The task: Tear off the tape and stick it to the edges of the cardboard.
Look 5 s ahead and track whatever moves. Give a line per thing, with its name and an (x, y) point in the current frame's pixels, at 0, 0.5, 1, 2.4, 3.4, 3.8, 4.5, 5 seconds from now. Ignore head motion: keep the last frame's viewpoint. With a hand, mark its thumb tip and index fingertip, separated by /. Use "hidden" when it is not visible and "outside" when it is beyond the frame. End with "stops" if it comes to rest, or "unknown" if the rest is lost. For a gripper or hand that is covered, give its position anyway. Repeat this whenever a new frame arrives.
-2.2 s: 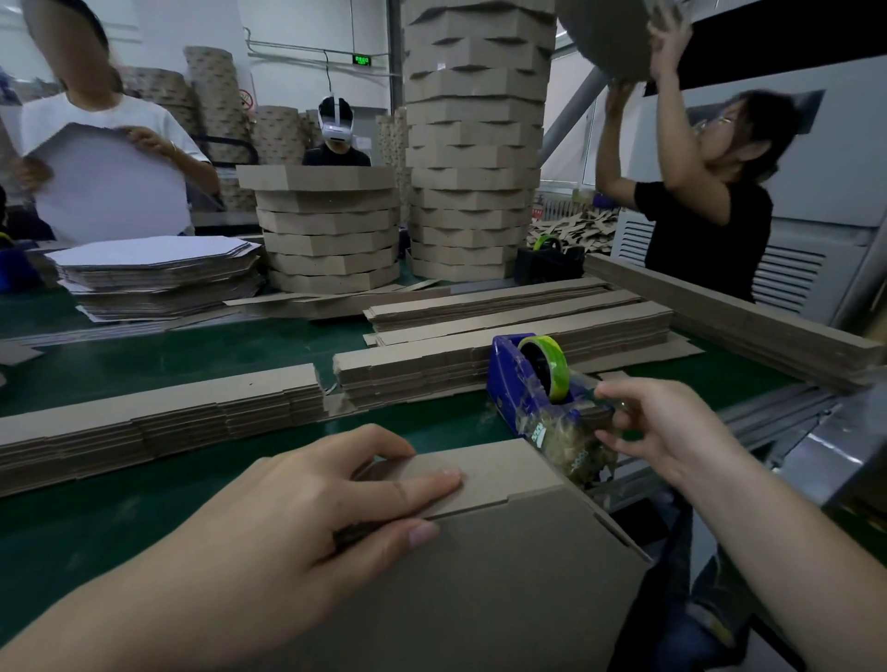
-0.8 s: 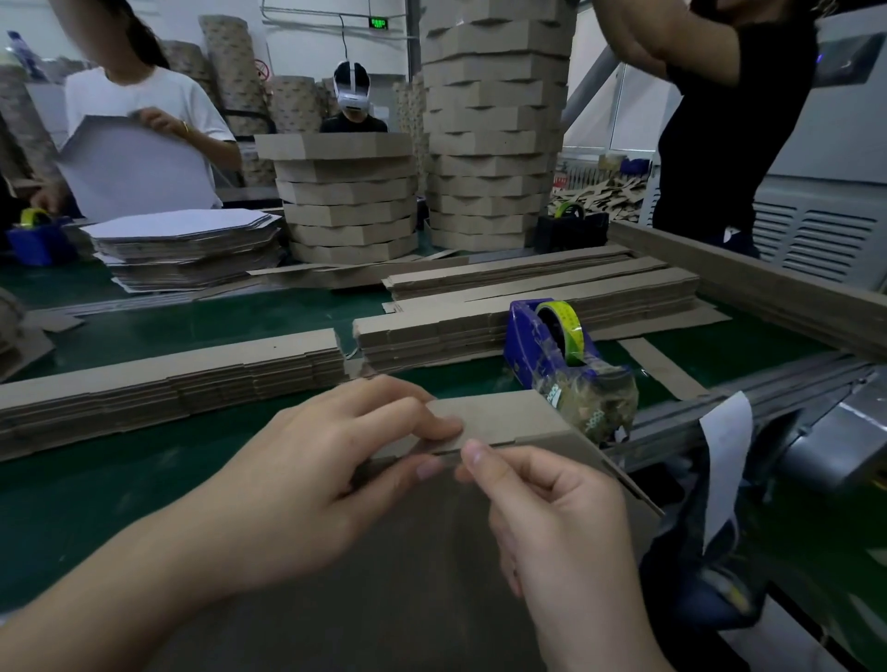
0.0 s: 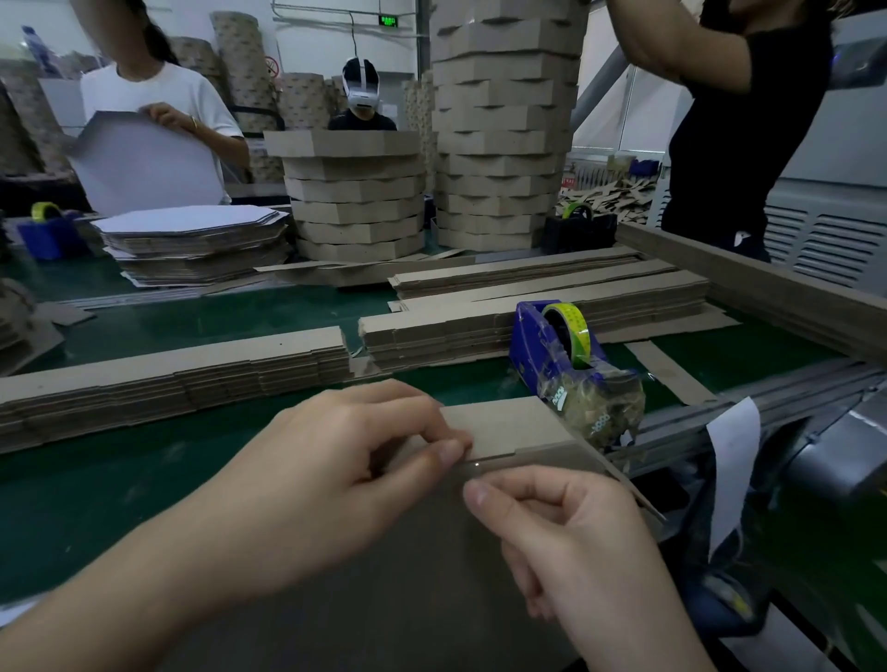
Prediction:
polygonal cardboard panel: (423, 568) (423, 575) (450, 558) (434, 552) (428, 544) (434, 540) (413, 553) (415, 550)
piece of clear tape: (471, 464) (471, 478) (491, 426) (483, 415) hidden hidden hidden hidden
piece of clear tape: hidden hidden hidden hidden (599, 366) (624, 387) (473, 416) (472, 471)
left hand: (464, 450)/(469, 449) (485, 471)/(461, 469) (460, 493)/(450, 450) (482, 467)/(519, 410) (439, 450)/(467, 413) (442, 443)/(468, 411) (435, 444)/(451, 420) (441, 453)/(446, 427)
right hand: (453, 491)/(458, 525) (457, 494)/(459, 534) (561, 394)/(547, 394) (483, 393)/(472, 397) (602, 353)/(604, 358) (633, 395)/(626, 414) (463, 430)/(455, 461) (465, 431)/(457, 486)

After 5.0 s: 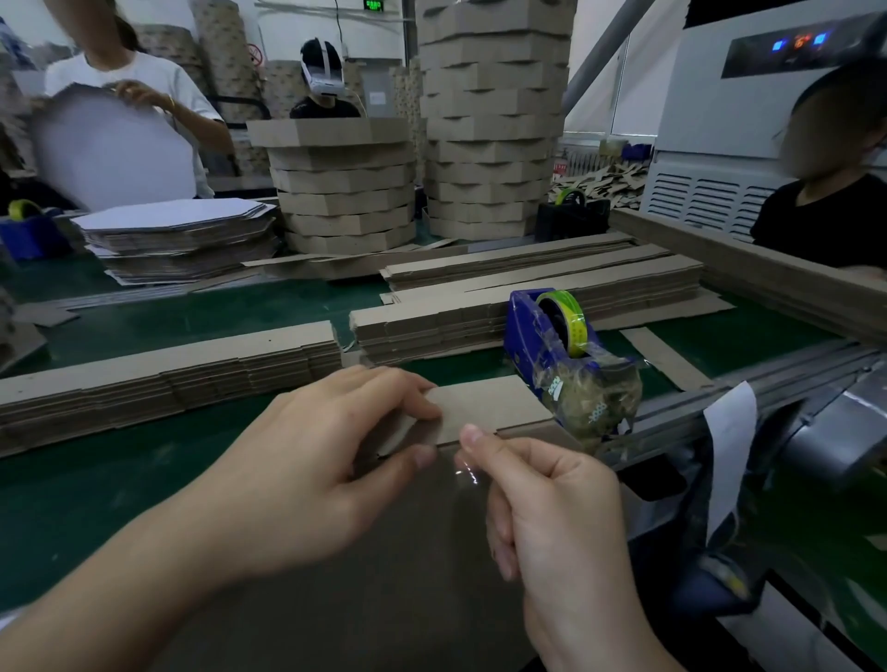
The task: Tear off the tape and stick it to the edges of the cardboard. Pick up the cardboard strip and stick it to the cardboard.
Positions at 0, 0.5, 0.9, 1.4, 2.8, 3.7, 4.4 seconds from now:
polygonal cardboard panel: (409, 554) (415, 555) (419, 556) (425, 535) (427, 551) (432, 505) (422, 460)
piece of clear tape: (467, 468) (450, 465) (461, 436) (485, 423) (458, 421) hidden hidden
left hand: (433, 452)/(438, 424) (434, 441)/(455, 426) (476, 438)/(438, 440) (452, 467)/(442, 419) (448, 467)/(445, 451) (462, 461)/(423, 401) (419, 463)/(396, 392)
right hand: (458, 427)/(452, 485) (467, 471)/(438, 472) (446, 464)/(434, 469) (547, 401)/(528, 444) (461, 434)/(463, 397) (440, 295)/(452, 316) (424, 330)/(412, 294)

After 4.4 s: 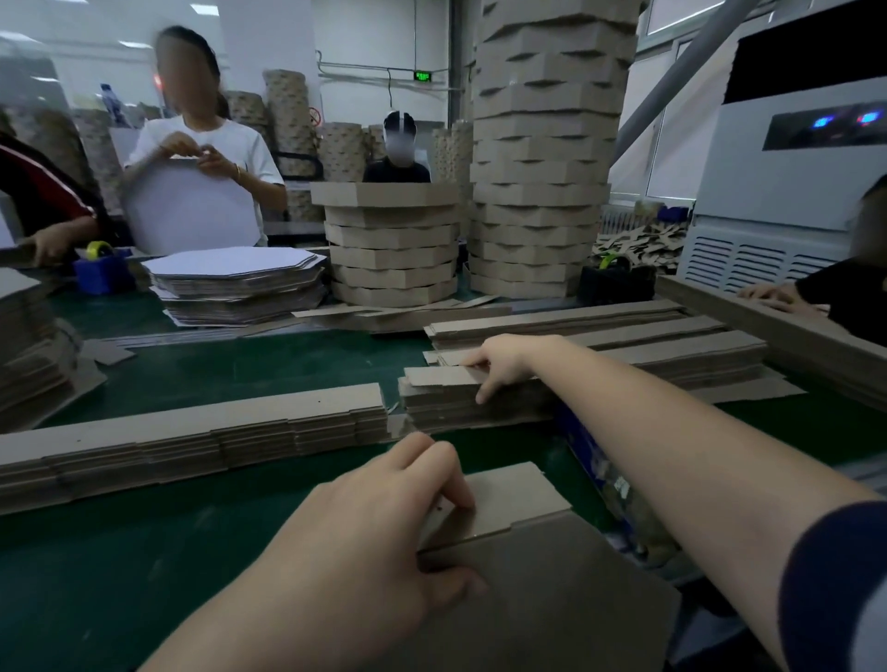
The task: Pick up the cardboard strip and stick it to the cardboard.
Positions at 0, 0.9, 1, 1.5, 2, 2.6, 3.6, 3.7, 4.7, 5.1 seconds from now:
polygonal cardboard panel: (506, 589) (543, 594) (552, 595) (564, 622) outside outside outside outside outside outside
long creased cardboard strip: (603, 356) (610, 294) (636, 317) (726, 292) outside outside (753, 567) (736, 567) (681, 603) (672, 589)
left hand: (499, 589)/(478, 504) (530, 568)/(553, 493) (532, 570)/(579, 483) (588, 549)/(531, 482) (730, 577)/(593, 398) outside/(544, 519) (453, 640)/(434, 548) (448, 633)/(427, 550) (447, 608)/(450, 515) (454, 613)/(453, 515)
right hand: (474, 399)/(461, 359) (510, 259)/(488, 235) (525, 233)/(500, 203) (616, 185)/(587, 124) outside outside/(773, 310) (680, 560)/(593, 445) (676, 561)/(589, 448) (626, 577)/(535, 473) (608, 569)/(531, 470)

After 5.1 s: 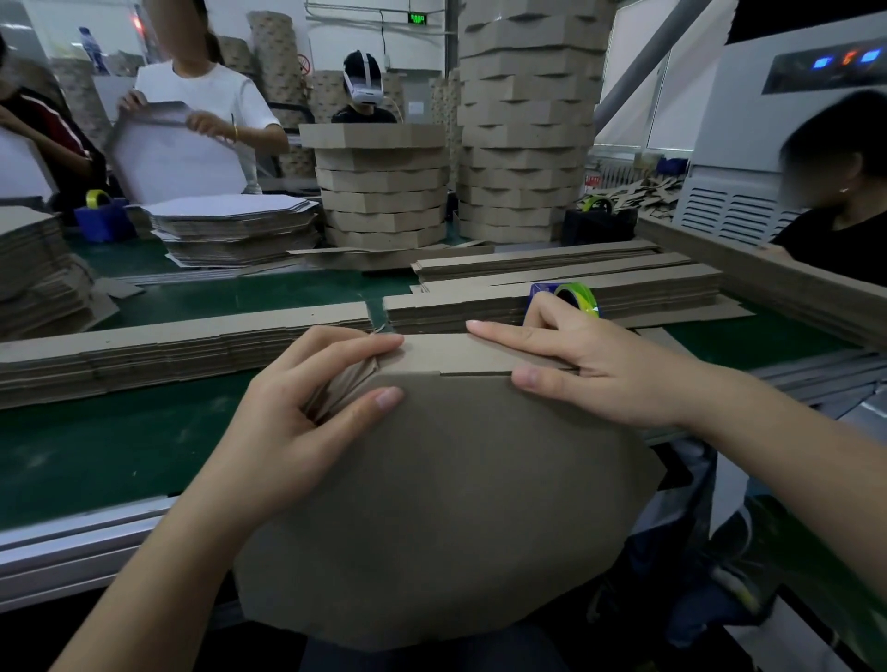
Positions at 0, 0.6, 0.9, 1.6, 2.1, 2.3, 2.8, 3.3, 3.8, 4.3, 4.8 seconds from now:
polygonal cardboard panel: (437, 496) (434, 496) (437, 496) (428, 487) (427, 493) (431, 488) (429, 485) (426, 492) (426, 497) (425, 513) (430, 514)
long creased cardboard strip: (541, 359) (542, 372) (545, 363) (537, 351) (544, 353) (549, 352) (546, 349) (547, 352) (550, 357) (552, 361) (559, 361)
piece of clear tape: hidden hidden hidden hidden (606, 333) (606, 339) (632, 382) (472, 376) (469, 397) (478, 386) (485, 383)
left hand: (398, 392)/(403, 342) (480, 376)/(502, 343) (477, 373)/(500, 341) (456, 369)/(481, 342) (456, 368)/(485, 339) (456, 368)/(484, 339) (462, 363)/(480, 338) (461, 370)/(462, 361) (448, 382)/(457, 350) (478, 356)/(468, 379) (494, 370)/(480, 372)
right hand: (511, 369)/(464, 315) (499, 406)/(454, 318) (515, 342)/(490, 340) (560, 286)/(525, 299) (610, 326)/(610, 344) (606, 331)/(615, 334) (642, 382)/(647, 403) (477, 372)/(468, 396) (476, 371)/(462, 412) (474, 387)/(456, 405) (486, 384)/(461, 406)

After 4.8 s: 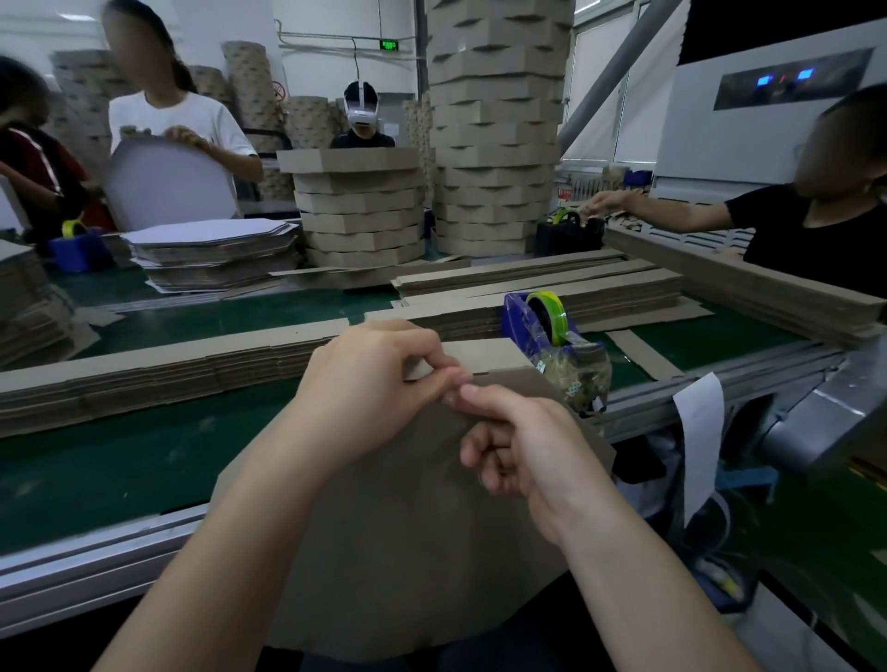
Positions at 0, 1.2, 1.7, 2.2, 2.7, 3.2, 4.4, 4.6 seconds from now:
polygonal cardboard panel: (413, 506) (420, 488) (437, 498) (439, 490) (435, 491) (437, 489) (435, 499) (433, 498)
long creased cardboard strip: (523, 360) (498, 343) (516, 376) (552, 387) (554, 389) (562, 390) (552, 392) (553, 391)
piece of clear tape: hidden hidden hidden hidden (571, 347) (592, 359) (448, 360) (449, 363)
left hand: (465, 371)/(453, 375) (420, 388)/(393, 320) (466, 404)/(437, 339) (467, 405)/(430, 343) (459, 405)/(430, 342) (462, 406)/(433, 340) (441, 396)/(431, 365) (436, 395)/(428, 384)
right hand: (459, 384)/(437, 406) (508, 322)/(492, 326) (524, 368)/(512, 362) (578, 328)/(563, 331) (574, 337)/(578, 344) (609, 366)/(616, 372) (457, 361)/(465, 368) (455, 358)/(475, 373)

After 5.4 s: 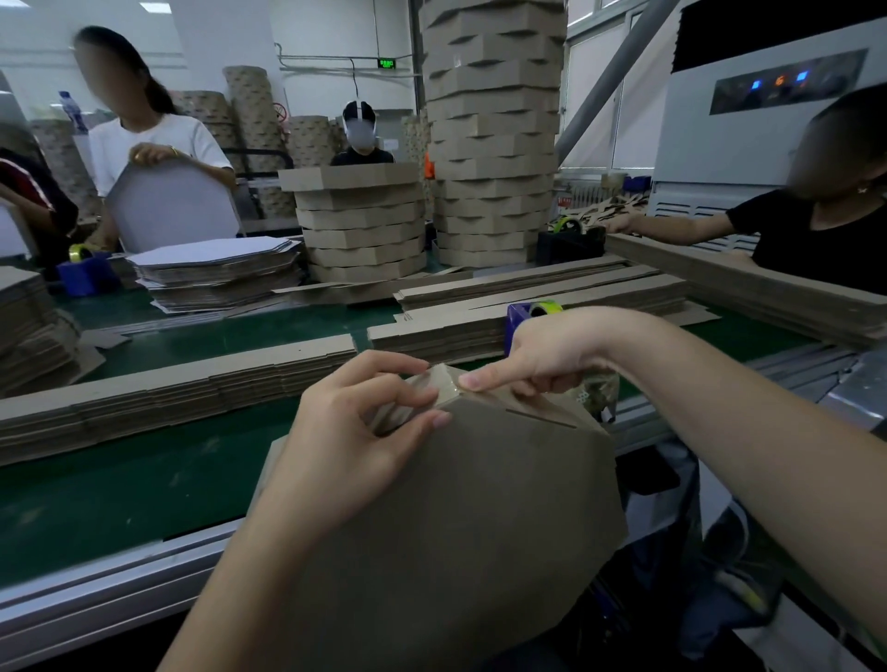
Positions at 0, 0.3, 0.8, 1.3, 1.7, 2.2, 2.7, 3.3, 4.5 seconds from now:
piece of clear tape: hidden hidden hidden (576, 358) (595, 368) (522, 320) (456, 382) (454, 385) (438, 388)
left hand: (443, 416)/(429, 413) (451, 416)/(435, 413) (450, 413)/(434, 405) (455, 413)/(438, 408) (454, 409)/(437, 405) (458, 414)/(432, 403) (458, 422)/(418, 411) (458, 423)/(446, 390) (438, 422)/(428, 394)
right hand: (455, 388)/(527, 403) (464, 372)/(451, 368) (466, 340)/(459, 334) (580, 349)/(586, 359) (612, 367)/(624, 372) (530, 320)/(534, 334) (449, 368)/(472, 382) (450, 374)/(482, 385) (424, 378)/(426, 400)

